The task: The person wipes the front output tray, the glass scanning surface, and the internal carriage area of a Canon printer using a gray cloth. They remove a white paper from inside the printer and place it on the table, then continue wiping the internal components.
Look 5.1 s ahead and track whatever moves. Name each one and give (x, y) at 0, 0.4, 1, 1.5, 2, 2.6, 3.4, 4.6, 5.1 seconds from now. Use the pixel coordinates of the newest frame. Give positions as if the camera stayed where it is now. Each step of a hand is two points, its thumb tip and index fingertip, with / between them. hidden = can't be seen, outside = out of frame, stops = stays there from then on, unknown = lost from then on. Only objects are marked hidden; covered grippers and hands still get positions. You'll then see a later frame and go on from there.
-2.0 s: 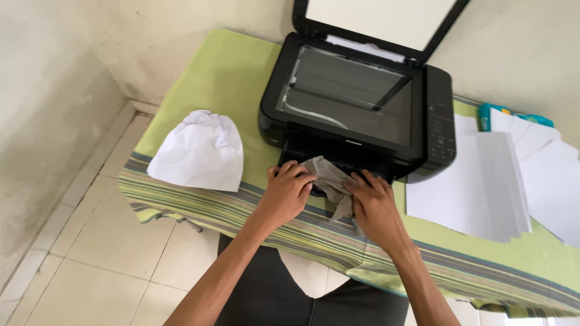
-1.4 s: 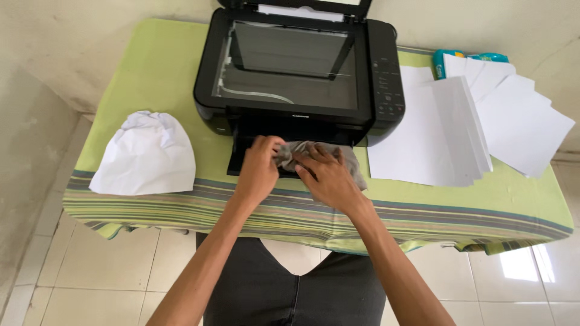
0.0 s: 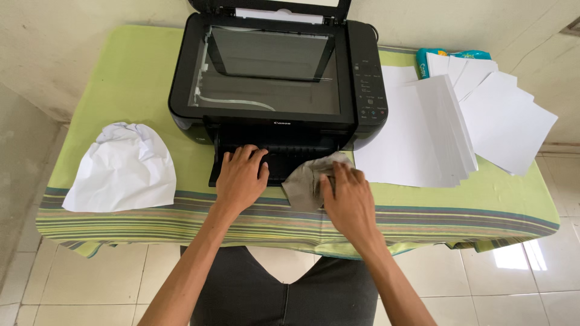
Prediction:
gray cloth: (316, 179) (321, 174) (313, 176) (323, 175) (302, 173) (312, 176) (311, 177) stops
left hand: (264, 165)/(263, 152) (264, 164)/(263, 152) (263, 165)/(261, 151) (263, 165)/(261, 152) (247, 162)/(255, 150) (242, 167)/(246, 154) (251, 161)/(246, 150) (260, 164)/(259, 150) (258, 163)/(258, 150)
right hand: (324, 176)/(337, 163) (310, 175)/(316, 153) (293, 185)/(298, 170) (309, 172)/(311, 152) (278, 176)/(280, 152) (296, 177)/(300, 155) (294, 170)/(296, 154) (281, 167)/(282, 159) (290, 172)/(282, 157)

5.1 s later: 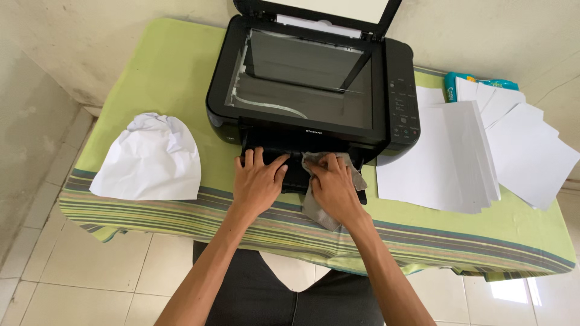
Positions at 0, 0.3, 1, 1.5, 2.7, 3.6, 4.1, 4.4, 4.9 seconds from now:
gray cloth: (331, 186) (329, 184) (346, 189) (338, 186) (340, 181) (339, 184) (339, 188) (323, 181) (344, 186)
left hand: (284, 167)/(284, 154) (282, 167)/(284, 154) (281, 166)/(285, 153) (282, 166)/(285, 145) (281, 167)/(278, 143) stops
right hand: (316, 179)/(308, 163) (308, 174)/(308, 164) (332, 177)/(331, 163) (321, 171)/(330, 159) (327, 194)/(327, 180) (334, 194)/(335, 171) (332, 185)/(336, 165) (297, 193)/(310, 169) (333, 180)/(335, 168)

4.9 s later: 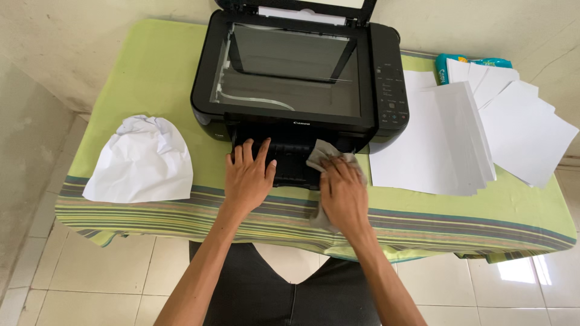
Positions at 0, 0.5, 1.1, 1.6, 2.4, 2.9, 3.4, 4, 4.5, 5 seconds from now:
gray cloth: (336, 177) (335, 179) (325, 175) (332, 177) (342, 182) (341, 179) (331, 174) (308, 170) (324, 172) (322, 176)
right hand: (325, 172)/(326, 159) (321, 168)/(326, 154) (300, 168)/(308, 150) (315, 167)/(322, 157) (336, 176)/(339, 167) (314, 180)/(323, 159) (317, 175)/(314, 155) (287, 175)/(288, 152) (303, 178)/(309, 156) (298, 177)/(308, 156)

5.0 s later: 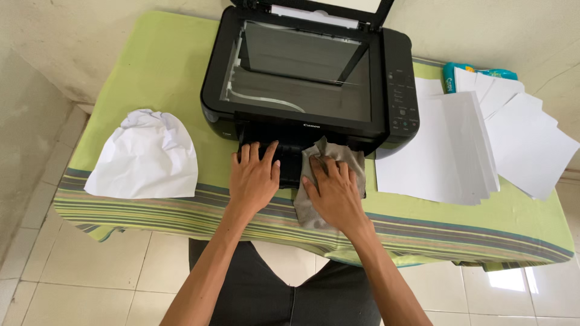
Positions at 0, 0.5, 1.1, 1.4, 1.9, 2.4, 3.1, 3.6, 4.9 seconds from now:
gray cloth: (329, 178) (326, 177) (327, 178) (317, 175) (313, 174) (309, 174) (292, 172) (285, 172) (271, 173)
left hand: (276, 162)/(273, 141) (275, 162)/(272, 141) (275, 163)/(272, 142) (267, 161)/(268, 144) (245, 165)/(245, 150) (244, 165)/(243, 148) (239, 165)/(242, 142) (238, 163)/(239, 136) (213, 160)/(212, 140)
right hand: (305, 179)/(315, 158) (300, 164)/(312, 162) (297, 180)/(312, 167) (278, 174)/(296, 152) (268, 188)/(292, 161) (261, 169)/(286, 156) (250, 173)/(269, 153) (245, 172)/(261, 151) (232, 181)/(243, 156)

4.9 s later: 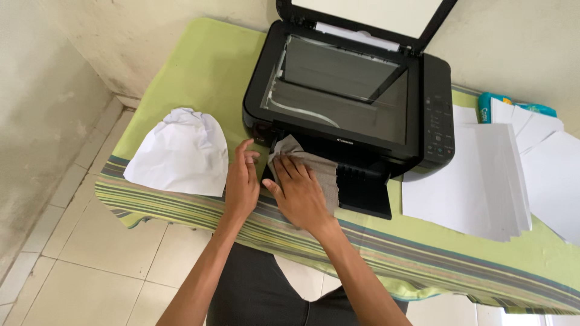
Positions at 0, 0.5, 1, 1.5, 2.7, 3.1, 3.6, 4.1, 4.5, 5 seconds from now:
gray cloth: (304, 177) (303, 177) (316, 181) (309, 179) (336, 187) (339, 186) (339, 185) (355, 190) (355, 189) (368, 193)
left hand: (250, 158)/(251, 138) (250, 157)/(251, 138) (255, 155)/(254, 138) (254, 155)/(252, 139) (281, 165)/(284, 153) (280, 165)/(286, 156) (277, 167)/(284, 155) (277, 166)/(284, 153) (288, 173)/(290, 158) (302, 178)/(306, 164)
right hand: (266, 181)/(278, 158) (261, 173)/(279, 157) (289, 185)/(290, 164) (275, 167)/(285, 154) (311, 178)/(318, 163) (311, 176)/(320, 161) (313, 181)/(321, 162) (335, 193)/(340, 171) (334, 185)/(340, 167) (347, 182)/(354, 166)

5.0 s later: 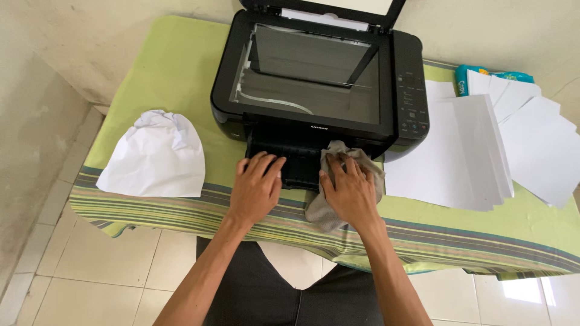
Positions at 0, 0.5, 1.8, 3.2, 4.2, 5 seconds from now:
left hand: (278, 174)/(281, 158) (293, 169)/(291, 156) stops
right hand: (324, 172)/(331, 155) (336, 174)/(350, 156) (328, 180)/(342, 162) (321, 172)/(330, 155) (329, 179)/(341, 163) (336, 173)/(351, 159)

